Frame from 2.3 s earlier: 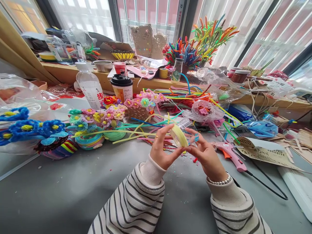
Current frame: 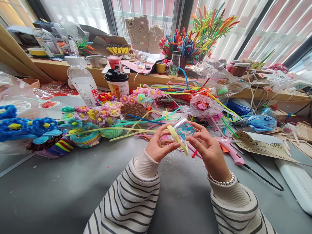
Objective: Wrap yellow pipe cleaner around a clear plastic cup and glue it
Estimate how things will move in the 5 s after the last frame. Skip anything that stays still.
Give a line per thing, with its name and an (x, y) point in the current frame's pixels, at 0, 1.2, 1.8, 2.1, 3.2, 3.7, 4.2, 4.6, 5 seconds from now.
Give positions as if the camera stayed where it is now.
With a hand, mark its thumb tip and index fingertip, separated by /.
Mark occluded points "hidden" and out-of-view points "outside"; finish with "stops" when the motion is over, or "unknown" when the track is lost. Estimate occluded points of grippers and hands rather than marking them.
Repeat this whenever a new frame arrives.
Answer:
clear plastic cup with yellow band: (182, 133) (171, 125) (170, 127) (168, 126) (170, 129) (166, 124) (160, 124) (162, 124) (170, 125)
yellow pipe cleaner: (177, 138) (170, 131) (169, 134) (170, 142) (173, 141) (172, 137) (167, 136) (167, 138) (173, 136)
left hand: (181, 144)/(171, 125) (166, 131)/(167, 127) (167, 134)/(170, 127) (158, 132)/(170, 126) (153, 128)/(177, 135) (160, 133)/(164, 127) (169, 134)/(151, 130) (164, 135)/(155, 127) (156, 126)/(171, 130)
right hand: (189, 140)/(189, 142) (183, 145)/(178, 139) (185, 147)/(177, 139) (184, 151)/(182, 145) (189, 147)/(188, 142) (196, 139)/(192, 135) (195, 138)/(191, 136) (194, 141)/(191, 140) (189, 141)/(187, 140)

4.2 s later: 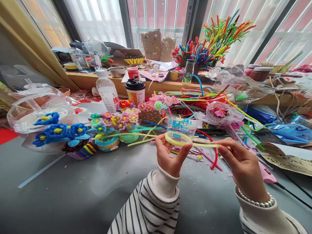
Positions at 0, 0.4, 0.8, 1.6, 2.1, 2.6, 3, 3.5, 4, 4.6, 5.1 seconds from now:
clear plastic cup with yellow band: (181, 131) (183, 132) (190, 133) (190, 132) (193, 135) (194, 133) (194, 134) (189, 133) (188, 131) (202, 136) (193, 135)
yellow pipe cleaner: (188, 144) (187, 146) (194, 144) (191, 142) (191, 143) (192, 141) (193, 139) (207, 130) (233, 106) (207, 132) (201, 137)
left hand: (191, 143)/(171, 137) (188, 144)/(175, 134) (177, 133)/(189, 137) (172, 131)/(196, 141) (177, 133)/(195, 139) (182, 135)/(187, 133) (185, 136)/(188, 135) (193, 146)/(177, 128) (187, 146)/(184, 130) (199, 154)/(175, 126) (200, 151)/(186, 136)
right hand: (218, 148)/(213, 146) (217, 151)/(213, 149) (212, 151)/(210, 149) (205, 146)/(207, 126) (204, 145)/(207, 136) (205, 144)/(207, 136) (207, 142)/(207, 133) (220, 143)/(218, 141) (250, 136)/(235, 137) (216, 143)/(216, 148) (212, 144)/(210, 147)

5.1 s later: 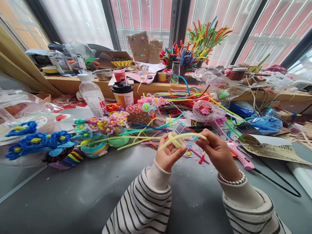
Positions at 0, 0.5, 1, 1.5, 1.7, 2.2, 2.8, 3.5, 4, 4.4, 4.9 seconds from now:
clear plastic cup with yellow band: (180, 133) (163, 129) (165, 129) (161, 129) (154, 131) (159, 132) (166, 130) (166, 129) (167, 129) (167, 132) (187, 149)
yellow pipe cleaner: (187, 135) (210, 119) (196, 128) (205, 121) (205, 122) (211, 120) (205, 131) (183, 138) (181, 139) (179, 139) (182, 156)
left hand: (186, 148)/(173, 135) (171, 137)/(155, 132) (163, 135)/(161, 131) (150, 132)/(162, 125) (142, 134)/(167, 128) (145, 133)/(167, 128) (158, 134)/(160, 126) (160, 134)/(162, 131) (164, 135)/(163, 131) (172, 140)/(159, 130) (188, 163)/(156, 144)
right hand: (196, 141)/(195, 143) (210, 131)/(211, 124) (219, 135)/(213, 136) (218, 135)/(213, 134) (216, 136)/(212, 135) (218, 135)/(216, 129) (215, 135)/(208, 132) (196, 144)/(195, 139) (192, 147)/(190, 142) (192, 147)/(190, 143) (198, 148)/(193, 145)

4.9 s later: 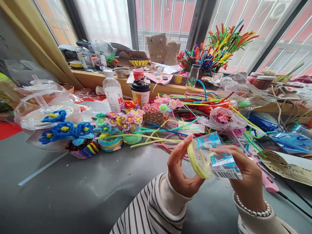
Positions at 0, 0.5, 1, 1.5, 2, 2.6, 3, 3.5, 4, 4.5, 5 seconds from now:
clear plastic cup with yellow band: (213, 158) (219, 164) (190, 137) (193, 137) (194, 138) (195, 139) (195, 137) (195, 137) (195, 140) (196, 142) (197, 146)
yellow pipe cleaner: (202, 164) (207, 170) (197, 151) (200, 152) (200, 152) (200, 153) (200, 152) (200, 153) (199, 155) (203, 159) (206, 167)
left hand: (211, 173)/(181, 148) (215, 180)/(193, 153) (190, 147)/(185, 138) (195, 149)/(187, 138) (196, 149)/(188, 138) (193, 147)/(191, 138) (191, 145)/(193, 140) (193, 146)/(191, 140) (185, 141)/(197, 142) (180, 143)/(203, 147) (183, 141)/(200, 145)
right hand: (218, 158)/(213, 153) (219, 158)/(214, 153) (215, 161)/(213, 158) (214, 160)/(213, 156) (214, 161)/(212, 157) (213, 162)/(210, 158) (215, 162)/(212, 158) (216, 160)/(213, 157) (212, 166)/(209, 161) (219, 167)/(217, 165) (221, 169)/(225, 169)

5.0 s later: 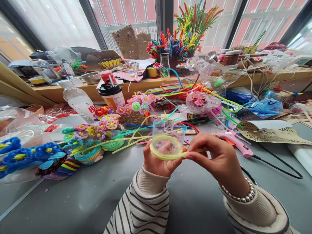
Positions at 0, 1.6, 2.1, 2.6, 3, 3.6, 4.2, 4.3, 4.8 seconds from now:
clear plastic cup with yellow band: (168, 138) (188, 194) (195, 193) (184, 144) (183, 141) (194, 150) (195, 155) (195, 154) (196, 146)
yellow pipe cleaner: (175, 157) (194, 194) (197, 191) (174, 139) (193, 145) (183, 130) (194, 135) (196, 134) (203, 141)
left hand: (150, 138)/(173, 136) (164, 174)/(187, 178) (164, 187)/(200, 190) (185, 161)/(175, 141) (178, 151)/(174, 135) (190, 167)/(185, 143) (191, 170)/(187, 144) (190, 168)/(187, 143) (182, 154)/(188, 148)
right hand: (186, 155)/(190, 154) (199, 179)/(202, 174) (199, 157)/(197, 164) (201, 133)/(195, 127) (185, 152)/(183, 133) (190, 144)/(188, 136) (190, 142)/(188, 138) (192, 141)/(190, 139) unknown

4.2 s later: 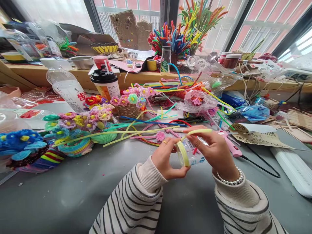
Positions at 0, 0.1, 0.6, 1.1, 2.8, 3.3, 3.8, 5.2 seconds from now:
clear plastic cup with yellow band: (191, 152) (191, 152) (193, 144) (192, 147) (184, 138) (182, 138) (188, 140) (154, 135)
yellow pipe cleaner: (191, 133) (194, 132) (202, 138) (216, 151) hidden (222, 157) (221, 142) (189, 145)
left hand: (185, 167)/(183, 142) (184, 166)/(183, 140) (178, 151)/(185, 145) (176, 152)/(192, 161) (176, 150)/(177, 141) (176, 149)/(176, 135) (177, 151)/(179, 134) (137, 134)/(171, 146)

